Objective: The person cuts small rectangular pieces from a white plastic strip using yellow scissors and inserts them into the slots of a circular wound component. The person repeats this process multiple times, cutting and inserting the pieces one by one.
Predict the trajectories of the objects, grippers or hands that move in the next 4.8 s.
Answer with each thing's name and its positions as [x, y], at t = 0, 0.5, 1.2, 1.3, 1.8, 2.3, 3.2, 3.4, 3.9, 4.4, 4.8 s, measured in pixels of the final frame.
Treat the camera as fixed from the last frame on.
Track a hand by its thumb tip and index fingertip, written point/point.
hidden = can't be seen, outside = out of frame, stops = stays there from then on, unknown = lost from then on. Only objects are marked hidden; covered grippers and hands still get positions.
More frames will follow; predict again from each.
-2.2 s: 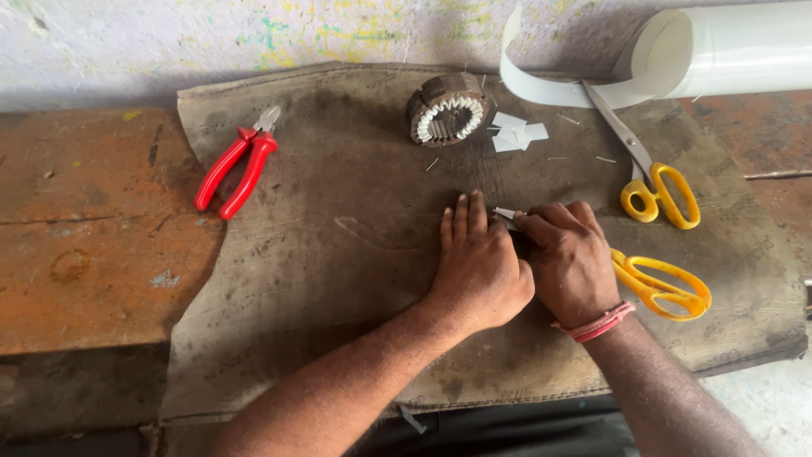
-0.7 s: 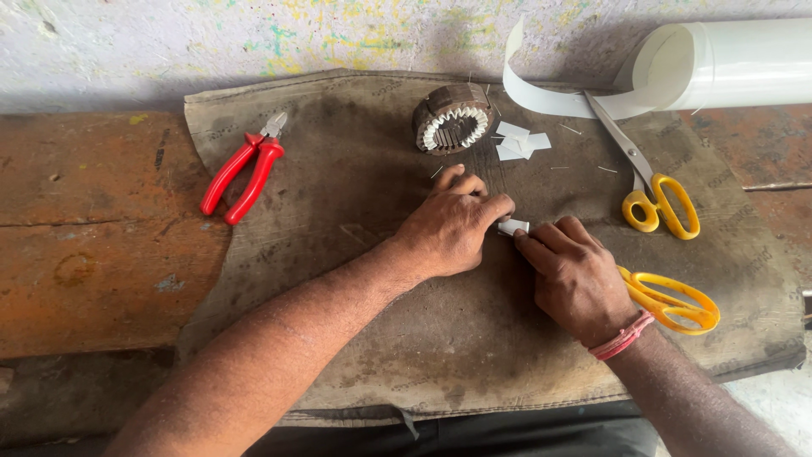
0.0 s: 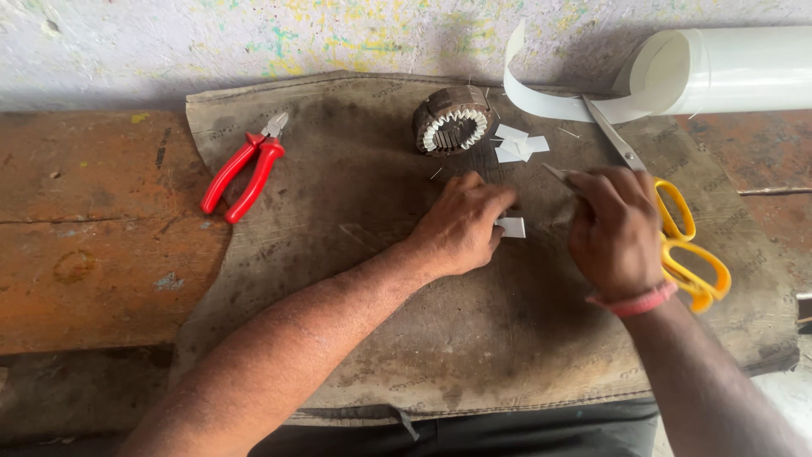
small yellow-handled scissors: [657, 246] [555, 219] stops
large yellow-handled shears: [642, 175] [650, 175] [593, 145] [562, 133] [512, 149] [503, 156] [503, 159] [503, 160] [505, 161] [516, 159] [517, 159]
small white plastic piece: [511, 227] [497, 190] [498, 63] [503, 35] [486, 36] [482, 39] [480, 38] [480, 38] [480, 39] [499, 59] [501, 56]
left hand: [500, 231]/[513, 201] [493, 186]/[491, 194] [501, 70]/[503, 71] [511, 38]/[504, 54] [494, 39]/[491, 60] [489, 42]/[484, 64] [487, 40]/[484, 64] [486, 41]/[483, 65] [486, 42]/[483, 66] [505, 61]/[500, 82] [506, 58]/[501, 80]
right hand: [584, 195]/[568, 180] [647, 188]/[659, 174] [594, 207]/[600, 118] [562, 197]/[547, 119] [522, 225]/[504, 149] [498, 235]/[493, 162] [501, 240]/[495, 166] [503, 239]/[495, 168] [504, 237]/[498, 170] [516, 232]/[508, 166] [515, 222]/[511, 166]

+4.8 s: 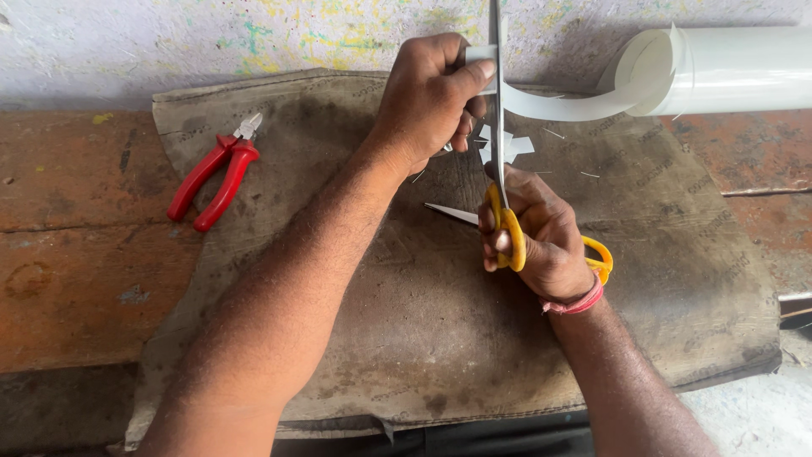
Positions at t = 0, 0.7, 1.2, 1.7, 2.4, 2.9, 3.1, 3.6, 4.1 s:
large yellow-handled shears: [499, 169] [608, 179] stops
small white plastic piece: [481, 62] [497, 105] [500, 97] [481, 116] [486, 122] [485, 129] [482, 122] [477, 125] [463, 126]
left hand: [487, 65]/[481, 87] [497, 114]/[495, 101] [484, 93]/[481, 83] [463, 100]/[469, 94] [470, 109]/[467, 107] [469, 121]/[471, 117] [461, 108]/[464, 108] [461, 111]/[464, 109] [461, 61]/[458, 63]
right hand: [497, 233]/[493, 175] [607, 208]/[616, 204] [494, 123]/[511, 68] [478, 124]/[483, 93] [496, 130]/[504, 119] [500, 133]/[512, 131] [480, 146]/[492, 115] [461, 134]/[479, 109] [462, 138]/[471, 124]

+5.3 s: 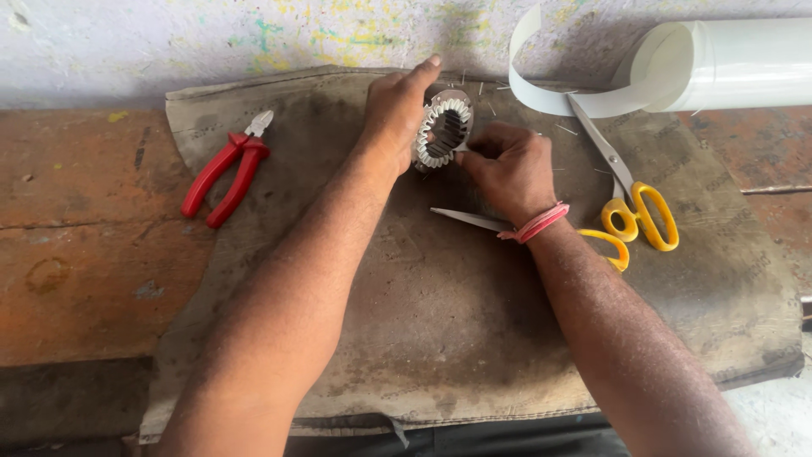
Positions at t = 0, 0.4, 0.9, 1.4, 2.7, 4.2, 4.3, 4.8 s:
left hand: [434, 57]/[423, 88] [444, 72]/[423, 100] [463, 80]/[440, 109] [465, 81]/[445, 108] [457, 77]/[433, 109] [460, 80]/[432, 116] [460, 82]/[435, 114] [471, 80]/[445, 113]
right hand: [462, 155]/[470, 147] [462, 156]/[465, 156] [459, 159]/[462, 160] [458, 166]/[450, 154] [468, 177]/[483, 162] [459, 160]/[487, 151] [460, 161]/[487, 152] [458, 173]/[486, 84]

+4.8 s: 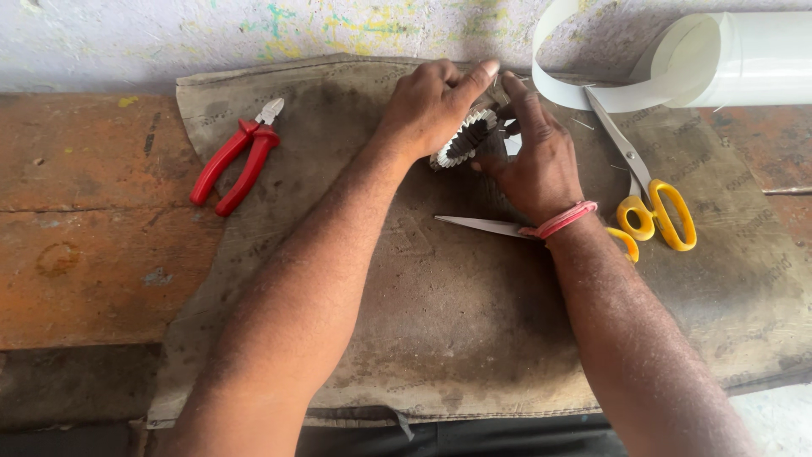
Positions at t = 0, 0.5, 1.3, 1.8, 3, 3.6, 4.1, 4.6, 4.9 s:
small yellow-handled scissors: [548, 235] [548, 235] [548, 235] [548, 235] [548, 235] [547, 238] [563, 218] [536, 223] [526, 225]
left hand: [492, 68]/[462, 102] [493, 75]/[455, 124] [491, 78]/[453, 128] [492, 75]/[459, 117] [496, 79]/[449, 132] [478, 64]/[448, 107] [462, 54]/[435, 102] [465, 54]/[447, 103] [475, 62]/[457, 110]
right hand: [473, 164]/[507, 72] [471, 158]/[497, 88] [473, 160]/[498, 89] [473, 161]/[496, 90] [478, 157]/[503, 105] [514, 241]/[503, 216] [531, 196]/[518, 167] [511, 194]/[495, 165] [506, 202]/[486, 165]

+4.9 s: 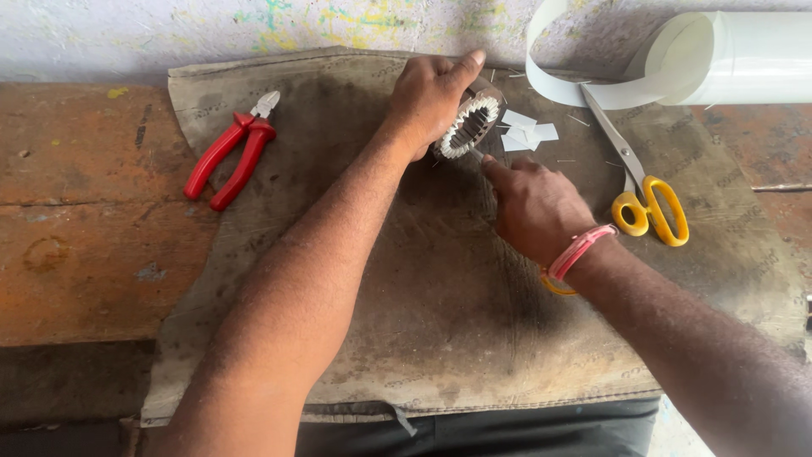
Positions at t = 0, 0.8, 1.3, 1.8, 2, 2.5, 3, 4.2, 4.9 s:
small yellow-handled scissors: [527, 218] [565, 242] [568, 242] [557, 239] [541, 243] [522, 235] [510, 234] [528, 239] [522, 228]
left hand: [477, 56]/[458, 105] [480, 132]/[513, 91] [516, 92]/[465, 58] [488, 77]/[435, 123] [479, 70]/[437, 129] [473, 61]/[430, 92] [475, 69]/[447, 110] [483, 67]/[439, 124] [492, 71]/[442, 106]
right hand: [506, 196]/[486, 159] [547, 208]/[536, 181] [548, 205]/[536, 180] [530, 210]/[526, 182] [505, 211]/[499, 185] [487, 200]/[482, 177] [475, 196]/[467, 181] [492, 202]/[489, 179] [483, 197]/[479, 179]

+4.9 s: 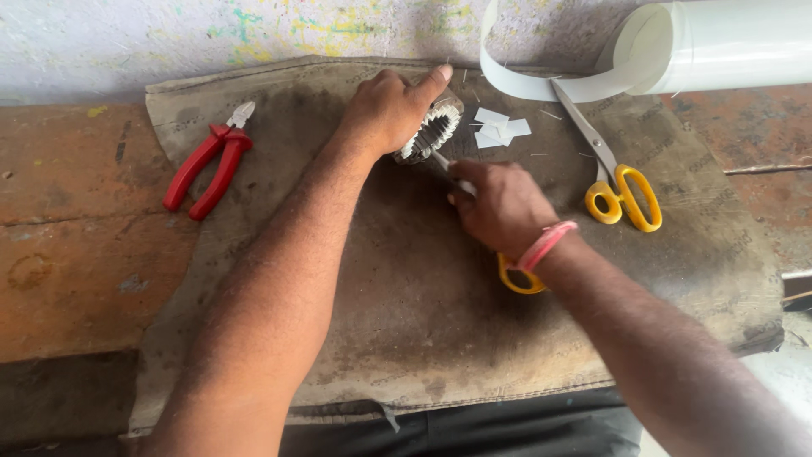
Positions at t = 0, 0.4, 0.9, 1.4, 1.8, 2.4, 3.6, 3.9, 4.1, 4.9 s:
small yellow-handled scissors: [494, 222] [590, 168] [610, 166] stops
small white plastic piece: hidden hidden hidden hidden [485, 112] [485, 112] [500, 105] [493, 157] [494, 188] [489, 193]
left hand: [454, 67]/[409, 104] [462, 97]/[428, 94] [454, 86]/[441, 69] [424, 58]/[367, 42] [448, 84]/[436, 57] [457, 66]/[434, 75] [429, 37]/[409, 32] [514, 126]/[508, 116] [492, 158]/[499, 150] [484, 180]/[478, 165]
right hand: [454, 193]/[450, 176] [581, 138]/[583, 108] [463, 63]/[445, 44] [459, 107]/[439, 72] [495, 82]/[498, 77] [496, 127]/[509, 110] [512, 109]/[514, 102] [515, 169]/[499, 152] [508, 187]/[496, 167] [497, 186]/[496, 161]

